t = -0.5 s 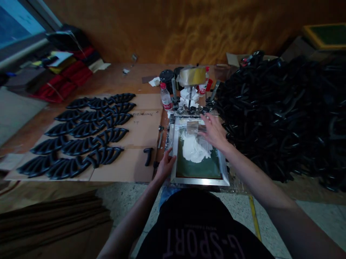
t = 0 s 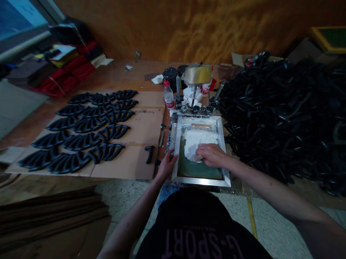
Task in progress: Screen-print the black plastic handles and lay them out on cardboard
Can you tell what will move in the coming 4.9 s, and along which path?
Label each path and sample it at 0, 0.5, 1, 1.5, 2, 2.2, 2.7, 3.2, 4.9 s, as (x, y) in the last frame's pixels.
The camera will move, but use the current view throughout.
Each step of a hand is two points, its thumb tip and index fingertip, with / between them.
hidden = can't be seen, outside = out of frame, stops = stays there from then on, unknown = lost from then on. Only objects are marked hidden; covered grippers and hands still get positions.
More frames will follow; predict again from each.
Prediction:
screen-printing frame with yellow edge: (201, 150) (202, 152) (221, 120) (221, 122) (221, 122) (223, 120) (201, 152) (201, 151) (216, 120)
small ink squeegee: (196, 153) (193, 128) (200, 101) (200, 101) (200, 101) (200, 101) (200, 101) (194, 156) (198, 102)
black plastic handle: hidden hidden (196, 150) (150, 147) (144, 156) stops
left hand: (178, 156)/(175, 151) (176, 152)/(174, 146) (164, 115)/(173, 113) (158, 149)/(160, 157) (154, 134)/(155, 140) (163, 115)/(172, 119) (175, 153)/(173, 146) (177, 156)/(174, 149) unknown
right hand: (200, 157)/(197, 158) (198, 132)/(195, 123) (205, 149)/(207, 147) (222, 158)/(217, 153) (208, 148)/(202, 146) (199, 154)/(192, 150) (225, 130)/(224, 124) (200, 158)/(197, 160) (221, 141)/(223, 142)

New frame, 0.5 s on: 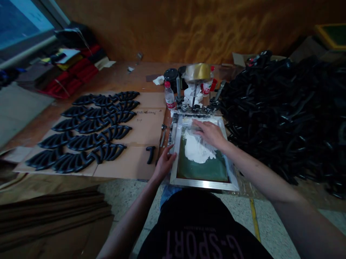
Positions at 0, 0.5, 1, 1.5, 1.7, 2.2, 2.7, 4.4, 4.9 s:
screen-printing frame with yellow edge: (203, 153) (222, 121) (221, 122) (221, 122) (224, 121) (202, 152) (202, 151) (217, 121) (217, 121)
small ink squeegee: (193, 129) (200, 102) (200, 102) (200, 102) (200, 102) (200, 102) (194, 157) (199, 103) (199, 103)
black plastic handle: hidden (196, 150) (151, 147) (145, 156) stops
black plastic handle: hidden hidden hidden hidden hidden hidden hidden (223, 142) (194, 148)
left hand: (176, 153)/(174, 147) (164, 116)/(173, 114) (158, 149)/(160, 157) (154, 134)/(155, 140) (163, 115)/(172, 120) (175, 154)/(174, 146) (177, 156)/(175, 149) unknown
right hand: (198, 132)/(195, 123) (206, 150)/(208, 147) (223, 159)/(218, 154) (208, 149)/(203, 147) (200, 154)/(192, 151) (226, 130)/(225, 125) (201, 159)/(197, 160) (222, 141)/(224, 143) (199, 154)/(193, 150)

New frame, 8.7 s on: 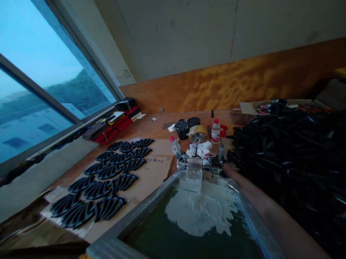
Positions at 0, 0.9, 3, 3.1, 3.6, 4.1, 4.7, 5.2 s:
screen-printing frame with yellow edge: (199, 219) (199, 219) (199, 219) (199, 219) (199, 219) (199, 219) (199, 219) (206, 222)
black plastic handle: hidden (196, 247) (204, 245) (206, 244) (237, 247) stops
black plastic handle: hidden hidden hidden hidden hidden hidden (193, 233) (189, 226)

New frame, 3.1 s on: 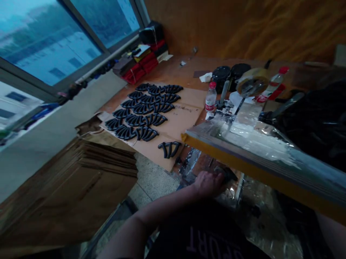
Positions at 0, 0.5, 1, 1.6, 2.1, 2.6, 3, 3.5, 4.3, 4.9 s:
screen-printing frame with yellow edge: (262, 157) (262, 157) (262, 157) (262, 157) (272, 155) (233, 177) (226, 168) (228, 169) (274, 150) (250, 143)
small ink squeegee: (246, 118) (246, 118) (246, 118) (246, 118) (246, 118) (246, 118) (228, 148) (219, 169) (246, 116) (246, 116)
black plastic handle: (227, 175) (259, 183) (259, 183) (259, 183) (259, 183) hidden hidden hidden hidden hidden
black plastic handle: hidden hidden hidden (220, 165) (215, 161) hidden hidden hidden (221, 166) (189, 160)
left hand: (227, 187)/(223, 180) (239, 188)/(237, 178) (193, 167)/(195, 165) (192, 161)/(194, 159) (193, 120)/(207, 120) (194, 163)/(199, 156) (197, 165)/(198, 155) (197, 165)/(198, 156) (195, 124)/(208, 124) (199, 171)/(200, 172)

